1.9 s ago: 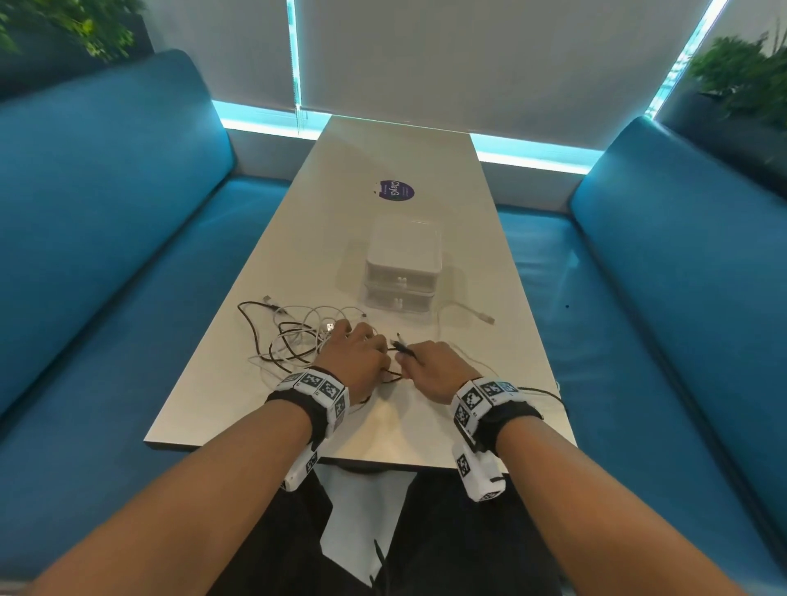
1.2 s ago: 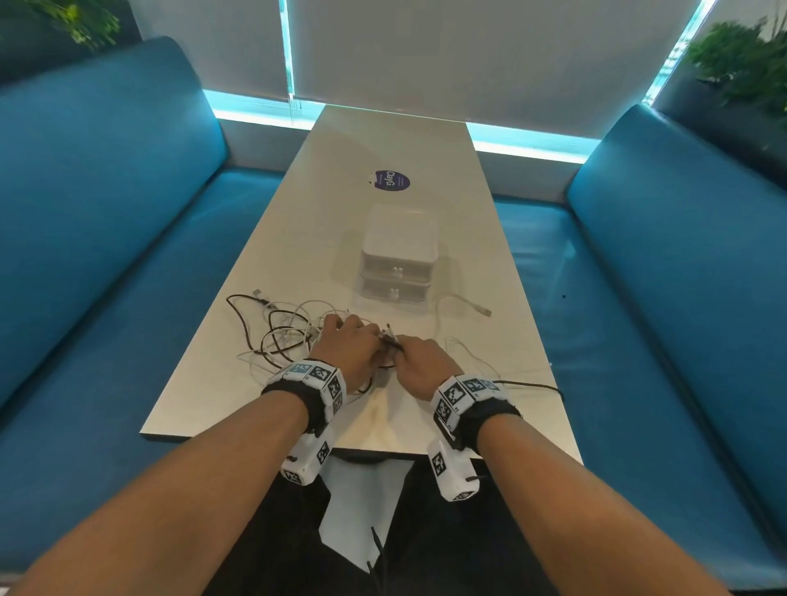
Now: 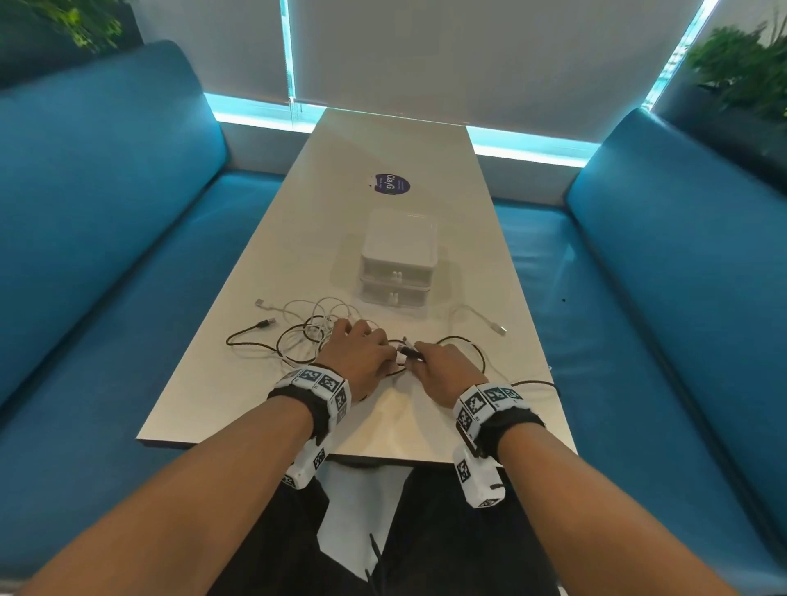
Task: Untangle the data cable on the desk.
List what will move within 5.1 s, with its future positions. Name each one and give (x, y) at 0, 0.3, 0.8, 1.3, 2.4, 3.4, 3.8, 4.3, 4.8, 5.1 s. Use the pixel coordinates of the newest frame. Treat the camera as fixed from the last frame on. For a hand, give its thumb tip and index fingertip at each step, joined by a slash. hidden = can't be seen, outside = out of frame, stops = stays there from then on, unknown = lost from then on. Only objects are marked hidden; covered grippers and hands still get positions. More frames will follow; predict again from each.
tangled bundle of cables: (314, 332) (313, 331) (311, 331) (323, 330) (346, 340) (351, 344) stops
black data cable: (409, 356) (421, 356) (417, 353) (404, 349) (470, 339) (482, 336) (489, 342) stops
white data cable: (470, 315) (495, 318) (509, 327) (509, 354) (531, 364) (559, 374) (557, 377) (558, 381) (563, 389) (564, 388)
left hand: (392, 360)/(387, 359) (384, 357)/(383, 361) (371, 352)/(374, 351) (374, 348)/(379, 347) (377, 348)/(373, 346) (382, 346)/(375, 343) stops
right hand: (410, 358)/(417, 364) (438, 343)/(442, 350) (434, 351)/(439, 358) (401, 348)/(404, 357) (424, 355)/(427, 362) (449, 347)/(453, 351) (404, 346)/(408, 348) (408, 350)/(413, 356) (405, 352)/(410, 362) (414, 349)/(416, 357)

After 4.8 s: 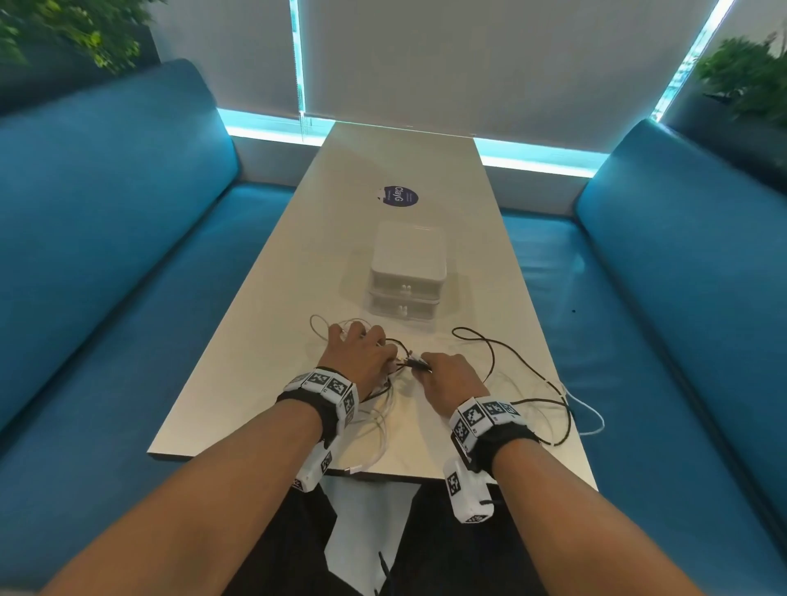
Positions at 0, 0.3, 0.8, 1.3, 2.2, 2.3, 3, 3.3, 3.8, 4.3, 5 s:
tangled bundle of cables: (362, 362) (361, 362) (362, 363) (338, 346) (334, 336) (332, 335) (333, 333) (335, 333) (335, 334) (334, 330) (341, 336)
black data cable: (498, 356) (500, 356) (501, 353) (508, 346) (506, 350) (522, 354) (567, 371) (526, 344) (438, 348) (445, 330) (440, 351)
white data cable: hidden hidden hidden hidden hidden hidden (414, 354) (421, 348) (415, 341) (422, 375) (424, 388)
black data cable: hidden hidden hidden hidden (347, 323) (342, 319) (337, 307) (339, 305) stops
left hand: (388, 361)/(387, 354) (391, 359)/(387, 354) (389, 357)/(389, 341) (372, 334)/(362, 322) (382, 395)/(402, 376) (379, 392)/(392, 381) (395, 350)/(389, 348) (402, 345)/(393, 342) (398, 376)/(420, 361) (403, 372)/(389, 385) (409, 384)/(393, 394)
right hand: (415, 366)/(420, 376) (423, 363)/(426, 371) (427, 348)/(429, 356) (464, 357)/(478, 343) (466, 364)/(468, 365) (503, 383)/(500, 385) (549, 398)/(546, 400) (523, 347)/(519, 365) (416, 347)/(414, 362) (439, 334)/(433, 351) (439, 357)/(443, 367)

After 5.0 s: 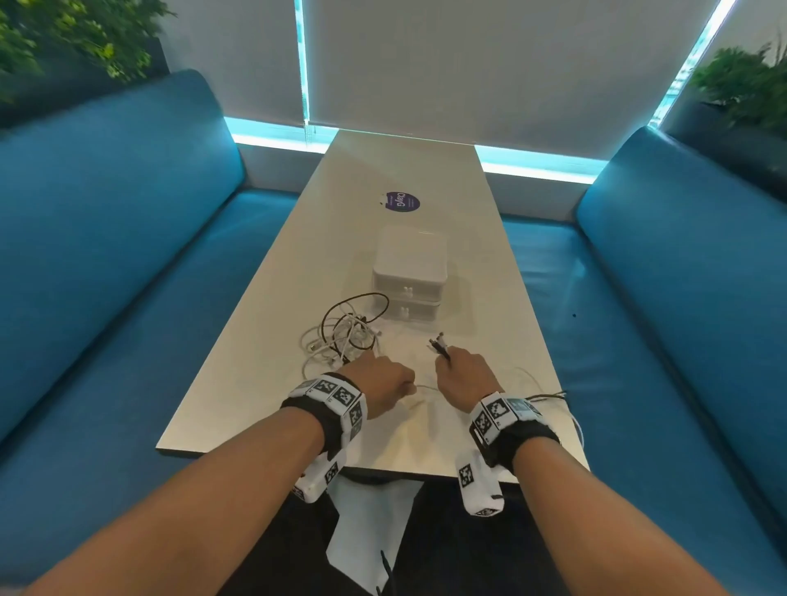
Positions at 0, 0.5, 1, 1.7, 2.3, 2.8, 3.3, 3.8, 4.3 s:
tangled bundle of cables: (344, 335) (343, 333) (338, 335) (338, 333) (340, 334) (341, 335) (332, 337) (320, 338) (325, 339)
black data cable: (441, 351) (425, 364) (440, 351) (440, 357) (445, 352) (421, 365) (433, 352) (454, 352) (421, 356)
white data cable: (425, 387) (414, 375) (422, 376) (421, 375) (421, 370) (413, 365) (418, 375) (424, 363) (410, 366)
black data cable: (346, 302) (346, 302) (340, 305) (339, 306) (336, 304) (334, 304) (313, 307) (292, 315) (300, 318)
left hand: (411, 383)/(395, 392) (407, 369)/(398, 379) (392, 379)/(388, 387) (386, 376)/(390, 384) (391, 371)/(388, 386) (398, 369)/(397, 383) (386, 369)/(389, 379) (391, 356)/(382, 369) (398, 358)/(389, 371)
right hand: (440, 356)/(444, 367) (424, 373)/(419, 386) (442, 356)/(447, 362) (442, 363)/(446, 369) (448, 358)/(451, 363) (413, 370)/(419, 379) (434, 358)/(437, 364) (456, 360)/(457, 363) (425, 364)/(422, 372)

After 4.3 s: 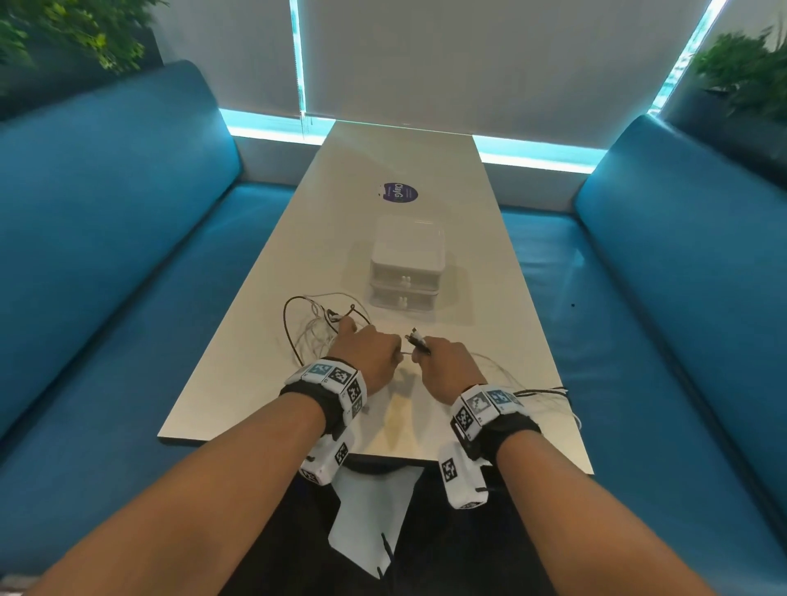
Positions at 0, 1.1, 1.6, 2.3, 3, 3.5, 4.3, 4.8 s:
tangled bundle of cables: (323, 328) (330, 336) (321, 339) (314, 335) (326, 332) (347, 346) (362, 359) (372, 352)
black data cable: (419, 344) (417, 344) (416, 350) (470, 345) (432, 338) (420, 353) (418, 357) (434, 324)
white data cable: (408, 354) (480, 356) (487, 356) (457, 375) (436, 393) (444, 399) stops
black data cable: (298, 307) (310, 318) (303, 321) (293, 315) (311, 316) (321, 320) (363, 345) (376, 330)
left hand: (396, 346)/(387, 360) (397, 352)/(394, 359) (404, 363)/(392, 370) (391, 364)/(383, 365) (380, 340)/(402, 323) (373, 367)/(391, 337) (330, 304)/(325, 298) (357, 290)/(367, 284)
right hand: (423, 352)/(420, 360) (415, 349)/(418, 355) (417, 355)/(420, 361) (483, 355)/(480, 357) (431, 346)/(427, 358) (403, 371)/(411, 370) (416, 361)/(421, 363) (435, 334)/(426, 346)

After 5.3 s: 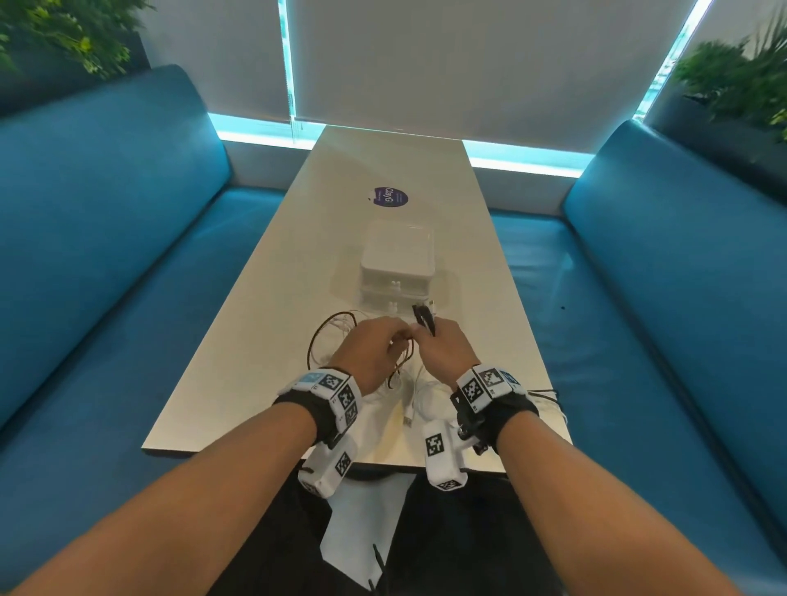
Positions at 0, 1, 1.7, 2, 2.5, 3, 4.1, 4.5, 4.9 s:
tangled bundle of cables: (364, 355) (338, 349) (350, 366) (353, 369) (348, 359) (332, 346) (319, 339) (317, 340) (326, 352)
black data cable: (425, 320) (414, 308) (404, 324) (401, 341) (416, 336) (405, 332) (411, 350) (426, 347) (414, 359)
black data cable: (369, 338) (399, 362) (394, 361) (390, 361) (397, 346) (397, 340) (393, 354) (402, 358) (396, 363)
left hand: (404, 340)/(413, 335) (394, 369)/(386, 372) (384, 348)/(374, 360) (373, 351)/(376, 365) (370, 342)/(373, 349) (382, 356)/(386, 354) (375, 354)/(369, 352) (369, 360)/(367, 357) (361, 360)/(360, 354)
right hand: (413, 324)/(408, 341) (408, 311)/(401, 336) (404, 332)/(408, 342) (399, 347)/(405, 356) (417, 340)/(427, 341) (406, 334)/(411, 344) (410, 352)/(414, 359) (427, 349)/(432, 355) (418, 363)/(421, 370)

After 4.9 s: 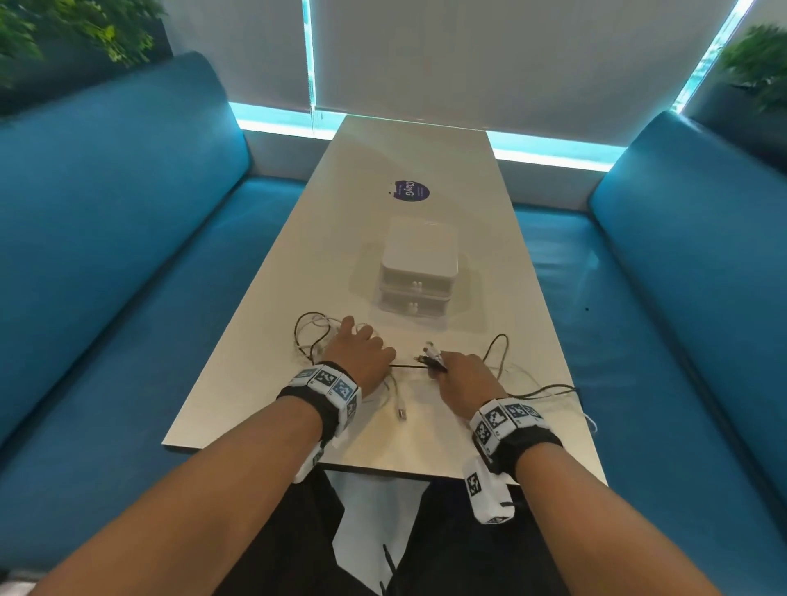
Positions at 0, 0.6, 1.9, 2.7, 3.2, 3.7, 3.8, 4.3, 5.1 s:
tangled bundle of cables: (344, 353) (369, 364) (386, 385) (388, 388) (395, 392) (391, 384) (387, 380) (402, 393) (400, 395)
black data cable: (416, 366) (467, 348) (504, 364) (516, 363) (517, 364) (528, 363) (534, 364) (526, 360) (527, 362)
left hand: (380, 362)/(379, 355) (396, 361)/(402, 363) (403, 360)/(396, 365) (390, 361)/(386, 363) (405, 357)/(394, 365) (389, 361)/(386, 357) (383, 357)/(379, 355) (414, 362)/(403, 363) (415, 360)/(404, 361)
right hand: (438, 367)/(441, 374) (429, 358)/(427, 363) (422, 363)/(424, 367) (419, 367)/(427, 370) (424, 362)/(430, 366) (449, 363)/(452, 357) (456, 360)/(458, 356) (421, 361)/(424, 366) (425, 360)/(428, 366)

